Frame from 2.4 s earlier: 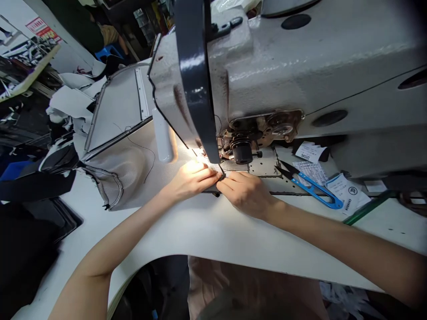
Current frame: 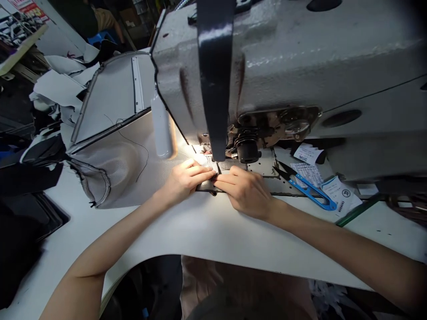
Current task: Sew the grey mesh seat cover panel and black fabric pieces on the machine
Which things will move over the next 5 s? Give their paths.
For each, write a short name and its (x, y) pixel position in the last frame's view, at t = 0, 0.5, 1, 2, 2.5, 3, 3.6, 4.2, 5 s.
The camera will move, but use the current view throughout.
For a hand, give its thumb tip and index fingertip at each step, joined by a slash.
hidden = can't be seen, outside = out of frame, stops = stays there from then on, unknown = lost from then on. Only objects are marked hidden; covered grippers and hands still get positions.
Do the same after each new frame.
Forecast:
grey mesh seat cover panel: (123, 138) (124, 138) (125, 138) (125, 135) (125, 134) (124, 133) (125, 134) (121, 129) (120, 129)
left hand: (207, 175)/(216, 174) (208, 175)/(209, 179) (201, 169)/(215, 172) (207, 168)/(211, 174) (210, 175)/(217, 169) (206, 169)/(212, 171) (205, 169)/(213, 168) (204, 163)/(211, 165) (205, 163)/(213, 163)
right hand: (230, 183)/(220, 187) (225, 181)/(220, 184) (225, 179)/(224, 188) (227, 179)/(223, 184) (232, 178)/(228, 184) (223, 165)/(223, 173) (224, 166)/(222, 172) (232, 171)/(224, 174) (234, 175)/(227, 177)

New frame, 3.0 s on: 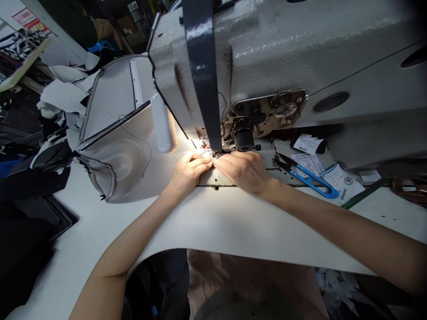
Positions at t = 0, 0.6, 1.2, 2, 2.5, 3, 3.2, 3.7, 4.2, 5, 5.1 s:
grey mesh seat cover panel: (127, 133) (127, 134) (123, 129) (122, 130) (123, 132) (128, 131) (121, 139) (107, 160) (107, 160) (106, 163) (100, 162)
blue thread snips: (310, 178) (310, 178) (310, 178) (310, 178) (310, 178) (307, 171) (309, 167) (207, 190) (197, 175) (199, 177) (196, 175)
left hand: (206, 165)/(213, 167) (205, 165)/(214, 163) (205, 159)/(212, 161) (206, 159)/(213, 159) (202, 161)/(210, 164) (202, 155)/(210, 148) (194, 176)/(206, 165) (178, 187)/(182, 191) (174, 188)/(181, 189) (174, 189)/(185, 193) (175, 195)/(186, 199)
right hand: (223, 160)/(223, 168) (224, 161)/(222, 168) (232, 166)/(225, 170) (235, 170)/(227, 172) (258, 171)/(258, 178) (318, 181)/(303, 173) (324, 182)/(306, 171) (202, 203)/(202, 183) (185, 185)/(193, 175) stops

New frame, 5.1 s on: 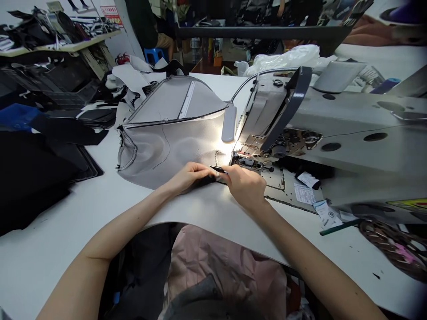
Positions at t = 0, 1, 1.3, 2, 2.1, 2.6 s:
grey mesh seat cover panel: (173, 132) hidden hidden (130, 217) (138, 209) (160, 184)
blue thread snips: (222, 171) (268, 184) (281, 188) stops

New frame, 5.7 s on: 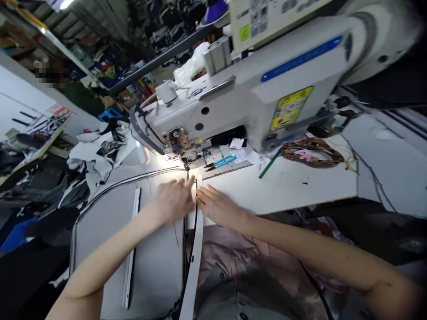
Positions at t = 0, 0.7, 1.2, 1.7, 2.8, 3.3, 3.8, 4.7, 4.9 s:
grey mesh seat cover panel: hidden (129, 220) (131, 213) (137, 215) (139, 215) (137, 224) (138, 238) (138, 219) (139, 214)
long grey strip with black edge: (195, 249) (185, 224) (185, 218) (189, 218) (197, 226) (197, 238) (195, 242) (193, 259) (193, 254)
right hand: (200, 204)/(198, 199) (188, 183)/(185, 183) (187, 182)/(183, 182) (187, 179)/(187, 182) (193, 191)/(197, 194) (196, 210)/(201, 213) (186, 317)/(189, 315) (193, 240)/(189, 238) (194, 236)/(191, 236)

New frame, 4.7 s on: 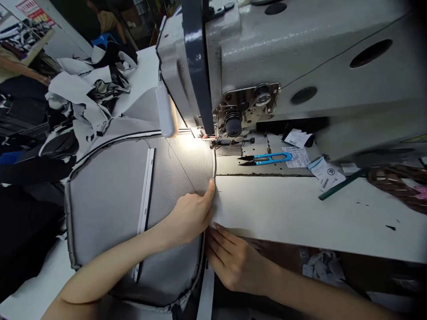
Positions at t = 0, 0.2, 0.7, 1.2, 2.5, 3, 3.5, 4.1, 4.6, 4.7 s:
grey mesh seat cover panel: (141, 209) (142, 202) (145, 185) (147, 171) (149, 150) (151, 136) (148, 129) (143, 122) (144, 127) (143, 128)
long grey strip with black edge: (209, 276) (210, 270) (212, 256) (211, 252) (212, 249) (214, 238) (208, 234) (207, 245) stops
left hand: (206, 206)/(213, 180) (207, 199)/(213, 174) (208, 182)/(213, 161) (210, 184)/(212, 158) (208, 177)/(212, 158) (210, 175)/(210, 162) (205, 158)/(210, 159) (177, 150)/(178, 152) (193, 165)/(210, 157) (193, 162)/(210, 156)
right hand: (214, 254)/(206, 246) (216, 251)/(208, 244) (217, 243)/(209, 236) (214, 235)/(209, 231) (217, 241)/(209, 237) (217, 238)/(212, 235) (214, 230)/(206, 225) (160, 198)/(174, 177) (176, 188)/(176, 186) (190, 190)/(189, 191)

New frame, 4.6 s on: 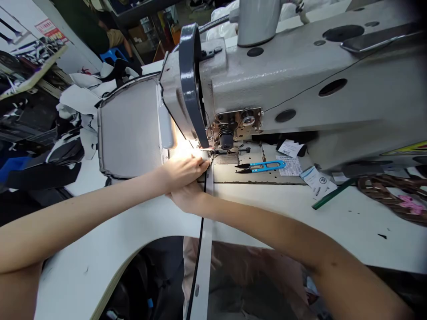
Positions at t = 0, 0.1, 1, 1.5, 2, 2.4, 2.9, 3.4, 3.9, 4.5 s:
grey mesh seat cover panel: (147, 138) (146, 138) (140, 153) (136, 156) (132, 159) (136, 172) (136, 168) (136, 167) (140, 174) (141, 174)
long grey strip with black edge: (205, 249) (205, 249) (209, 239) (210, 239) (212, 250) (202, 253) (202, 255) (203, 261) (210, 242) (199, 273)
left hand: (192, 172)/(208, 165) (192, 170)/(209, 164) (202, 168)/(206, 167) (204, 170)/(210, 165) (202, 179)/(210, 169) (203, 183)/(209, 162) (205, 174)/(209, 160) (201, 202)/(201, 174) (202, 209)/(208, 185) (205, 209)/(209, 187)
right hand: (176, 195)/(175, 193) (189, 196)/(188, 198) (214, 193)/(206, 188) (216, 196)/(207, 190) (196, 205)/(197, 200) (213, 225)/(205, 214) (208, 231)/(202, 223) (209, 239)/(202, 224) (196, 273)/(181, 267) (208, 247)/(202, 243)

